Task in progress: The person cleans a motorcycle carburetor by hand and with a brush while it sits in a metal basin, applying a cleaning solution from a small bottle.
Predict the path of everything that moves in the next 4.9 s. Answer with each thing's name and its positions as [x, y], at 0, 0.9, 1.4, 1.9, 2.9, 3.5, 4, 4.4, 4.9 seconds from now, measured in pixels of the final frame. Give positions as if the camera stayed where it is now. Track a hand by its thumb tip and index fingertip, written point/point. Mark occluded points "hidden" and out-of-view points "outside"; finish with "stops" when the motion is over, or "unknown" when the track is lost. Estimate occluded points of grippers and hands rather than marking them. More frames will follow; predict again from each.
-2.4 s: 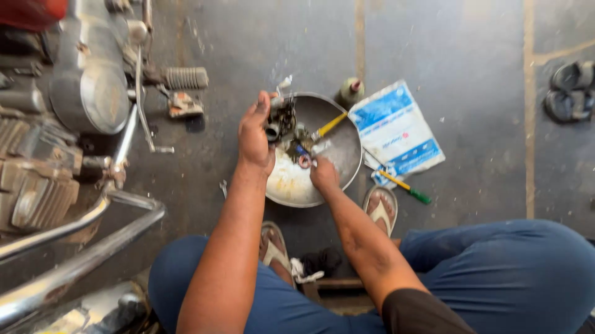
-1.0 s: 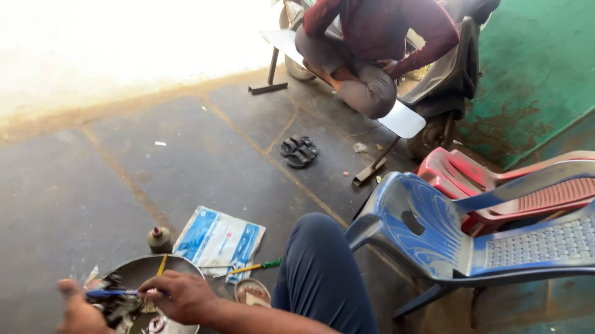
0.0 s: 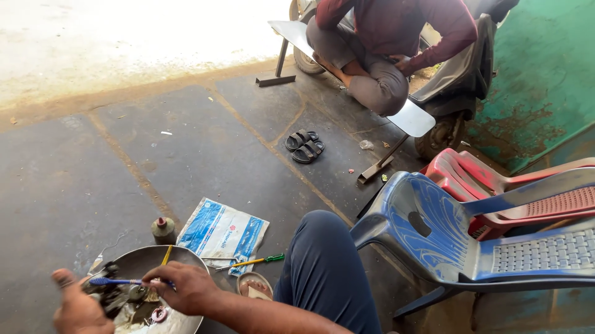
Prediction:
metal carburetor: [110, 291] [112, 286] [120, 280] [96, 279] [123, 276] [115, 279] [97, 274] [100, 264] [97, 265]
blue toothbrush: [128, 282] [133, 273] [141, 270] [183, 278] [145, 269] [131, 274] [183, 278] [170, 254] [115, 276]
yellow-handled paintbrush: [165, 261] [165, 261] [165, 261] [165, 261] [165, 261] [165, 261] [183, 260] [163, 275] [163, 275]
left hand: [53, 275]/[92, 281] [62, 267]/[100, 286] [71, 267]/[94, 281] [34, 286]/[87, 267] [64, 268]/[103, 266] [70, 265]/[104, 282] [45, 269]/[83, 261] [47, 265]/[89, 248] [49, 271]/[74, 261]
right hand: [153, 288]/[147, 280] [152, 275]/[148, 266] [168, 270]/[161, 262] [195, 277]/[191, 273] [162, 271]/[158, 264] [152, 276]/[149, 268] [192, 281]/[191, 275] [186, 258]/[185, 254] [135, 291]/[136, 281]

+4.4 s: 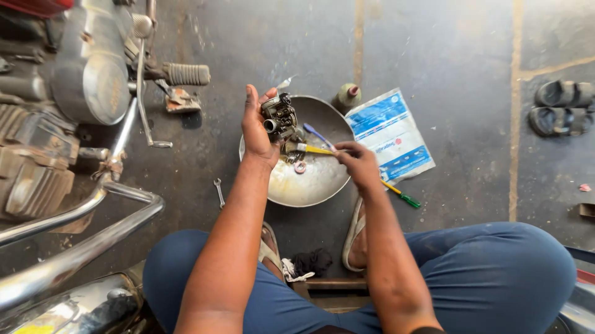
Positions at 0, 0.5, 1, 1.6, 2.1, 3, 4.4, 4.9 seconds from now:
metal carburetor: [279, 116] [279, 119] [273, 116] [284, 132] [283, 128] [286, 133] [290, 106] [274, 120]
blue toothbrush: [323, 138] [291, 148] [299, 144] [315, 159] [310, 165] [319, 155] [323, 143] hidden
left hand: [246, 88]/[277, 91] [247, 100]/[263, 98] [256, 100]/[249, 92] [240, 98]/[286, 99] [228, 99]/[280, 94] [242, 101]/[285, 95] [262, 89]/[285, 87] [251, 100]/[275, 100]
right hand: [333, 155]/[333, 149] [297, 175]/[302, 166] [301, 169]/[307, 162] [331, 182]/[335, 172] [319, 189]/[326, 180] [323, 175]/[329, 166] [339, 166]/[343, 155] [302, 167]/[301, 160]

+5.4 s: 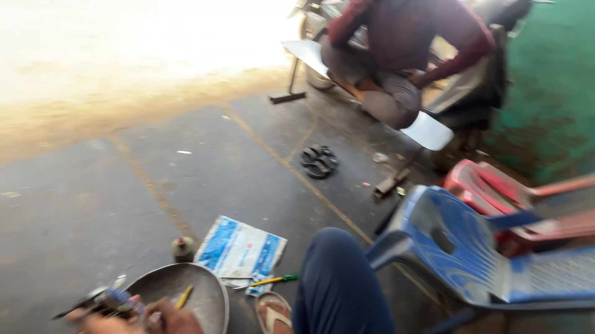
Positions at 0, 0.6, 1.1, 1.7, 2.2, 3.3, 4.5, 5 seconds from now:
metal carburetor: [110, 305] [107, 316] [98, 313] [114, 282] [117, 291] [108, 296] [115, 293] [122, 291]
blue toothbrush: hidden [141, 324] [148, 305] [212, 286] [191, 309] [148, 304] [162, 306] [166, 307]
left hand: [82, 302]/[116, 287] [70, 289]/[97, 288] [70, 305]/[91, 311] [85, 280]/[95, 283] [95, 285]/[99, 283] [91, 283]/[81, 293] [93, 281]/[76, 292] [97, 279]/[88, 276]
right hand: [152, 311]/[155, 305] [166, 326]/[163, 318] [164, 313]/[162, 306] [223, 297]/[223, 287] [200, 311]/[199, 303] [162, 315]/[165, 303] [171, 309]/[170, 296] [178, 308]/[179, 296]

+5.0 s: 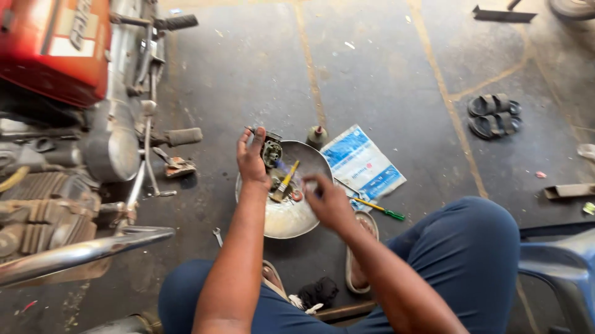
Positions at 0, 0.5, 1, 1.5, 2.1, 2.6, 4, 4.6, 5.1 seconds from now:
metal carburetor: [269, 150] [271, 148] [267, 149] [269, 149] [265, 141] [283, 152] [298, 157] [299, 154] [278, 133]
blue toothbrush: [295, 178] [283, 172] [290, 167] [319, 166] [300, 192] [308, 160] [326, 129] [326, 129] [300, 185]
left hand: [260, 131]/[251, 128] [255, 131]/[254, 131] [249, 132]/[257, 133] [248, 134]/[259, 135] [248, 129]/[258, 128] [272, 138]/[282, 139] [289, 135]/[298, 141] [292, 145]/[297, 131] [265, 130]/[267, 111]
right hand: [303, 185]/[306, 176] [292, 188]/[295, 179] [298, 180]/[300, 169] [322, 180]/[325, 177] [306, 195]/[308, 191] [324, 165]/[322, 159] [340, 148]/[337, 147] [332, 152]/[326, 153] [305, 187]/[305, 185]

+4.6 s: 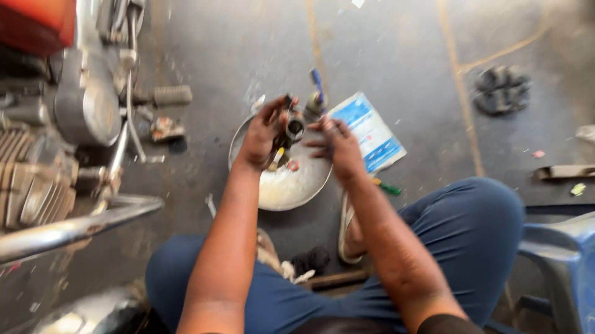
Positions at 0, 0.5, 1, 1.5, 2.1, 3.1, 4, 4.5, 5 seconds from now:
metal carburetor: [291, 126] [267, 102] [279, 115] [295, 136] [292, 136] [292, 136] [291, 138] [293, 136] [288, 134]
blue toothbrush: [321, 97] [290, 156] [332, 133] [318, 142] [318, 143] [320, 146] [313, 148] [318, 147] [308, 143]
left hand: [283, 115]/[288, 100] [252, 98]/[254, 75] [290, 138]/[277, 87] [307, 160]/[308, 110] [304, 161]/[306, 115] [303, 158]/[306, 113] [301, 159]/[305, 116] [304, 160]/[309, 116] [300, 155]/[301, 113]
right hand: [327, 124]/[320, 125] [295, 159]/[296, 156] [353, 141]/[356, 133] [330, 144]/[330, 139] [327, 146]/[330, 143] [327, 143]/[333, 142] [323, 146]/[323, 145] [329, 151]/[332, 152] [314, 146]/[318, 144]

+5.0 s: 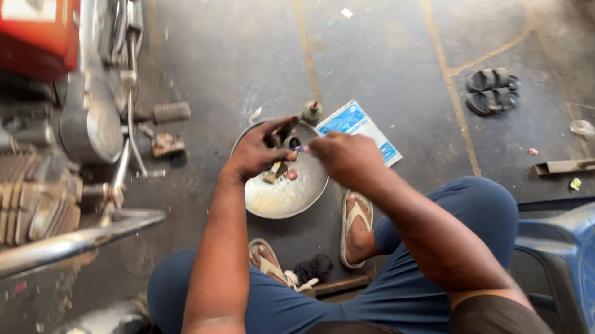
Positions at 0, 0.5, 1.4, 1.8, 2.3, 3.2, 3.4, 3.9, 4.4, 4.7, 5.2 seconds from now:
metal carburetor: [285, 141] [252, 124] [249, 117] [250, 123] [249, 130] [272, 138] [278, 139] [289, 146] [277, 145] [275, 142] [253, 138]
blue toothbrush: [304, 148] [313, 152] [308, 161] [288, 156] [266, 158] [288, 159] [290, 158] [297, 164] [290, 162] [290, 162] [294, 173]
left hand: [297, 160]/[297, 121] [264, 127]/[250, 107] [225, 110]/[236, 107] [248, 122]/[248, 119] [258, 122]/[251, 125] [290, 131]/[272, 131] [295, 133]/[275, 132] [310, 146]/[287, 144] [287, 132]/[274, 133] [286, 135]/[270, 137] [228, 115]/[247, 129]
right hand: [309, 151]/[314, 149] [315, 155]/[319, 152] [313, 165]/[317, 164] [305, 171]/[309, 161] [281, 182]/[283, 178] [299, 174]/[302, 175] [300, 173]/[302, 173] [300, 168]/[306, 173] [292, 163]/[295, 176] [296, 165]/[297, 172] [298, 178]/[300, 173]

